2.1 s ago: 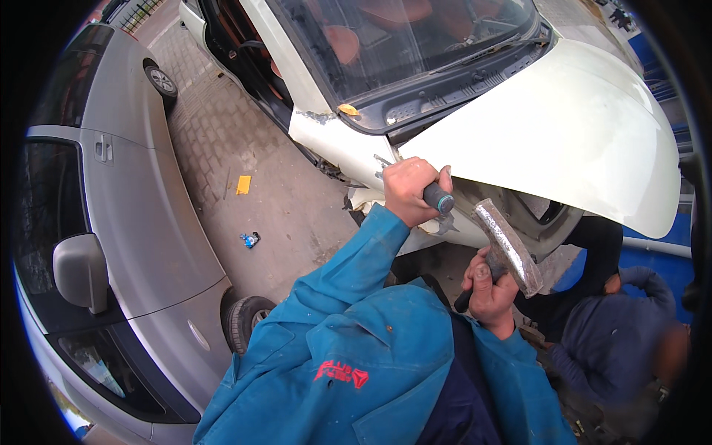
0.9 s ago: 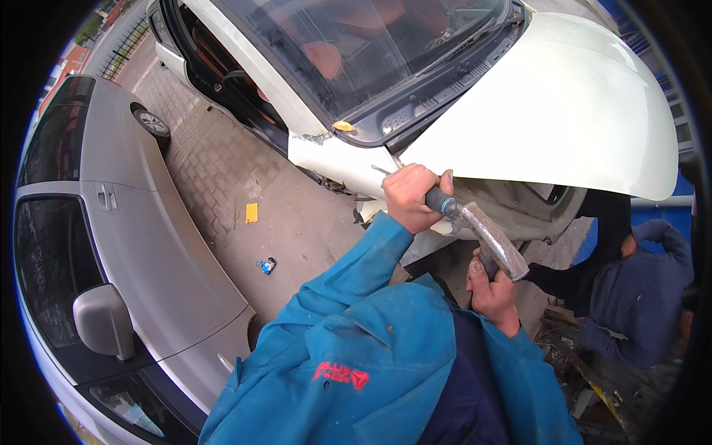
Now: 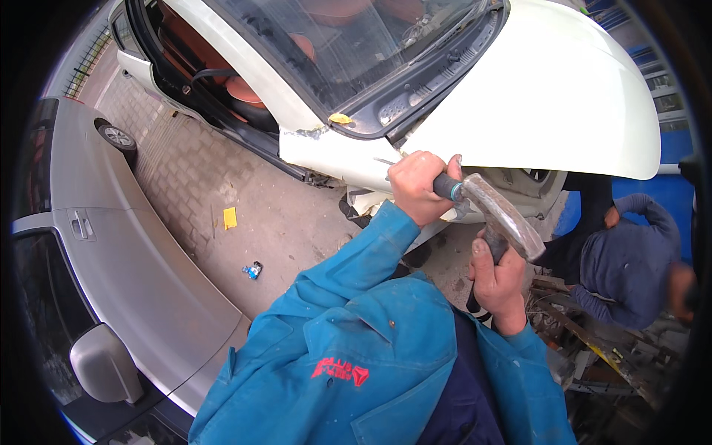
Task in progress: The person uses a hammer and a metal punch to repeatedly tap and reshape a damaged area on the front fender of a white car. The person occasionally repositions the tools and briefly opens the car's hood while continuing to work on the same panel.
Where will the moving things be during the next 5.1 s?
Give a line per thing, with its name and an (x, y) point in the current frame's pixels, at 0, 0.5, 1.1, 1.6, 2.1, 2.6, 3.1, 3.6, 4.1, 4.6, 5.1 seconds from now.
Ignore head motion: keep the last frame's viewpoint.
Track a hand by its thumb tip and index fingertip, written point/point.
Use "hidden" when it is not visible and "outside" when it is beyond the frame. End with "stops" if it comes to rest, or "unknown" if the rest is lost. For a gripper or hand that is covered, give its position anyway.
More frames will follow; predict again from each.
steel hammer with black handle: (496, 239) (518, 253) (520, 250) (546, 271) (497, 243) (459, 304) (418, 303) (420, 277) (415, 277) (422, 356) (457, 334)
metal punch with black and teal handle: (429, 180) (434, 186) (429, 177) (431, 183) (434, 186) (430, 234) (412, 223) (429, 147) (424, 157) (446, 182) (403, 236)
left hand: (450, 159)/(433, 176) (459, 166)/(442, 182) (453, 155)/(437, 175) (454, 163)/(438, 180) (457, 170)/(441, 185) (453, 232)/(436, 236) (425, 217)/(419, 218) (442, 149)/(430, 140) (438, 156)/(423, 153) (447, 186)/(449, 179) (429, 251)/(411, 244)
right hand: (478, 245)/(483, 231) (499, 258)/(497, 238) (501, 254)/(499, 233) (529, 279)/(523, 241) (478, 249)/(486, 233) (450, 309)/(456, 305) (411, 313)/(410, 313) (417, 277)/(411, 280) (411, 282)/(411, 278) (413, 358)/(416, 353) (438, 348)/(459, 334)

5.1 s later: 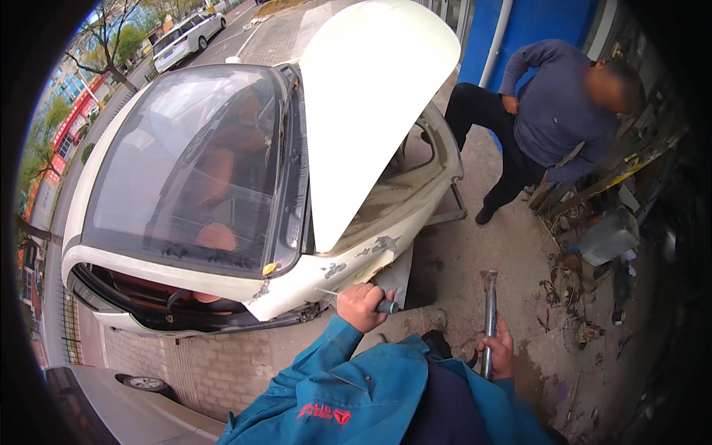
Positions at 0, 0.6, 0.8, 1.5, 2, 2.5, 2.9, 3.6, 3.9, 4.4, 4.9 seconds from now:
steel hammer with black handle: (491, 315) (472, 287) (463, 284) (450, 264) (432, 264) (438, 266) (449, 262) (449, 261) (476, 257) (473, 264) (451, 271)
metal punch with black and teal handle: (365, 301) (370, 272) (366, 264) (354, 260) (353, 260) (356, 260) (357, 262) (358, 259) (359, 264) stops
left hand: (392, 293)/(375, 301) (389, 254)/(376, 266) (385, 244)/(373, 254) (368, 238)/(359, 254) (365, 240)/(357, 256) (368, 239)/(359, 256) (369, 242)/(361, 257) (369, 242)/(362, 253) (369, 245)/(361, 261) (366, 241)/(357, 256) (367, 249)/(356, 263)
right hand: (485, 339)/(495, 313) (455, 312)/(462, 311) (451, 308)/(458, 306) (430, 288)/(432, 274) (415, 283)/(425, 278) (424, 288)/(435, 287) (431, 282)/(436, 282) (420, 279)/(429, 274) (456, 270)/(455, 268) (449, 277)/(451, 275) (430, 292)/(438, 289)

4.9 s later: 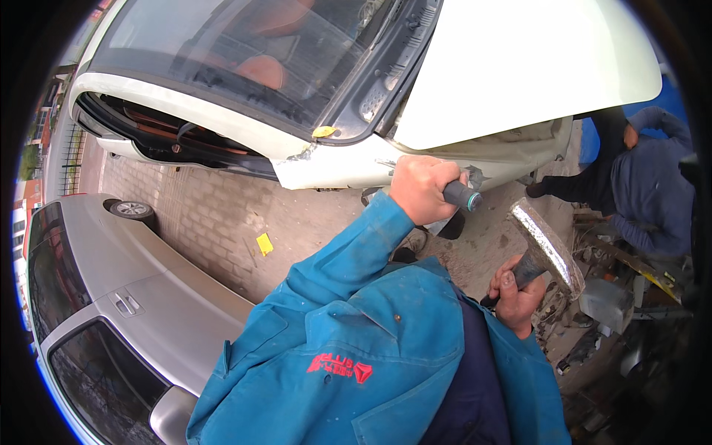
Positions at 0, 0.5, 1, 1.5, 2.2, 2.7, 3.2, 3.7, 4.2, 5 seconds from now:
steel hammer with black handle: (532, 265) (511, 258) (505, 251) (541, 267) (534, 272) (558, 296) (532, 261) (499, 279) (451, 307) (391, 320)
metal punch with black and teal handle: (439, 186) (432, 183) (421, 180) (433, 188) (436, 188) (438, 187) (432, 208) (424, 215) (397, 232) (324, 124)
left hand: (465, 178)/(445, 187) (461, 176)/(439, 186) (450, 175)/(432, 182) (461, 179)/(439, 189) (453, 193)/(453, 185) (464, 178)/(445, 188) (456, 200)/(442, 208) (448, 212)/(429, 218) (426, 246)/(402, 239) (345, 109)/(329, 125)
right hand: (504, 274)/(505, 268) (484, 266)/(490, 264) (480, 267)/(489, 258) (512, 272)/(510, 267) (500, 280)/(498, 277) (525, 295)/(525, 276) (503, 271)/(505, 273) (475, 286)/(481, 280) (427, 303)/(430, 305) (370, 314)/(382, 307)

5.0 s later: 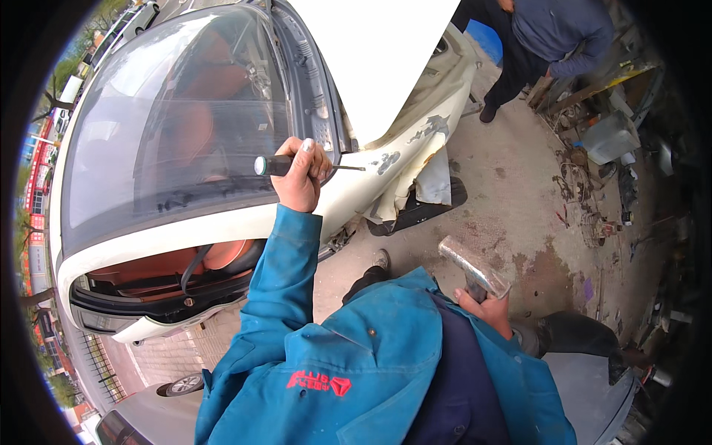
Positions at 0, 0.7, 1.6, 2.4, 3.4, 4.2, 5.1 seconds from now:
steel hammer with black handle: (476, 283) (463, 321) (405, 341) (341, 375) (340, 365) (347, 386) (354, 362)
metal punch with black and teal handle: (300, 166) (388, 242) (325, 250) (330, 240) (334, 250) (336, 263) (328, 258)
left hand: (308, 141)/(304, 166) (417, 253)/(407, 246) (357, 262)/(333, 253) (359, 247)/(335, 241) (363, 257)/(339, 251) (364, 281)/(346, 271) (358, 268)/(334, 259)
right hand: (457, 293)/(461, 280) (434, 320)/(437, 326) (375, 334)/(382, 335) (306, 355)/(360, 350) (319, 345)/(330, 350) (325, 365)/(345, 363) (326, 344)/(343, 349)

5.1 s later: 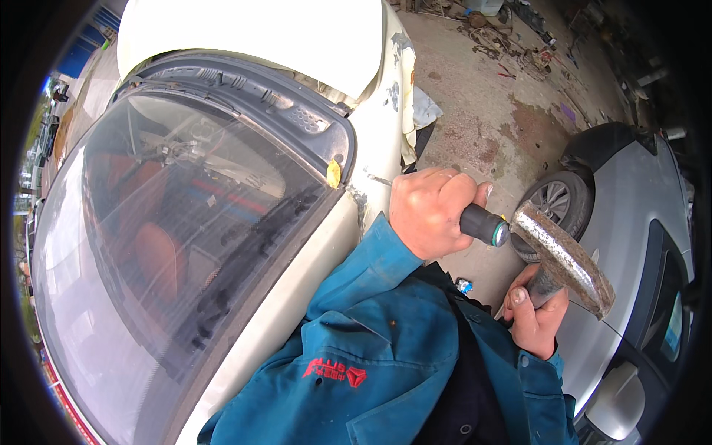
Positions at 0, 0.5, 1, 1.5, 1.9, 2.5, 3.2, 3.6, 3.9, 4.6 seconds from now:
steel hammer with black handle: (548, 278) (542, 299) (564, 292) (587, 314) (557, 305) (552, 304) (555, 302) (550, 293) (533, 296) (564, 316)
metal punch with black and teal handle: (447, 210) (432, 206) (446, 225) (444, 218) (443, 224) (445, 220) stops
left hand: (483, 193)/(458, 204) (468, 188)/(446, 198) (484, 211)/(460, 220) (482, 200)/(457, 209) (475, 210)/(458, 214) (479, 203)/(458, 213) (478, 206)/(462, 213) stops
right hand: (516, 289)/(521, 283) (509, 303)/(518, 290) (530, 299)/(530, 294) (547, 322)/(548, 298) (515, 308)/(524, 298) (512, 300)/(515, 295) (521, 299)/(524, 295) (515, 295)/(516, 295) (499, 296)/(505, 293) (527, 304)/(527, 298)

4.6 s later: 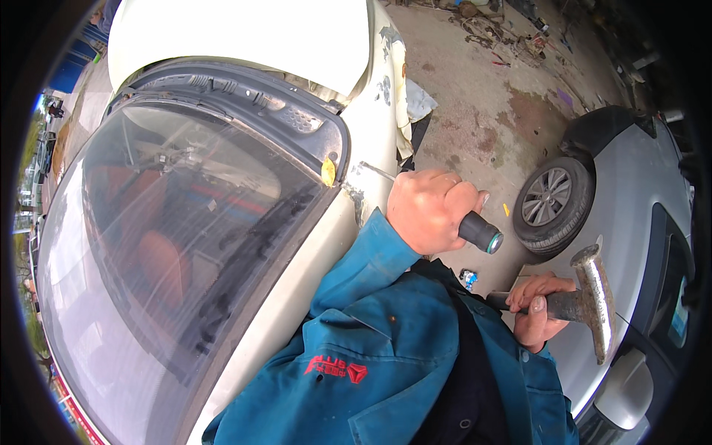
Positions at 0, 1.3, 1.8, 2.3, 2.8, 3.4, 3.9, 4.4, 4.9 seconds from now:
steel hammer with black handle: (568, 306) (539, 289) (541, 273) (552, 284) (602, 302) (564, 249) (544, 244) (554, 239) (565, 239)
metal punch with black and teal handle: (441, 210) (448, 195) (449, 193) (457, 191) (458, 189) (458, 184) (456, 175) stops
left hand: (477, 201)/(456, 204) (485, 184)/(464, 189) (485, 173)/(462, 185) (488, 174)/(469, 182) (488, 172)/(470, 182) (485, 182)/(476, 178) (489, 161)/(471, 169) (485, 156)/(471, 167) (482, 165)/(466, 171)
right hand: (530, 295)/(530, 289) (504, 287)/(506, 285) (504, 273)/(509, 274) (513, 277)/(520, 273) (567, 287)/(569, 276) (532, 252)/(533, 256) (516, 251)/(521, 252) (524, 248)/(528, 246) (532, 240)/(535, 242)

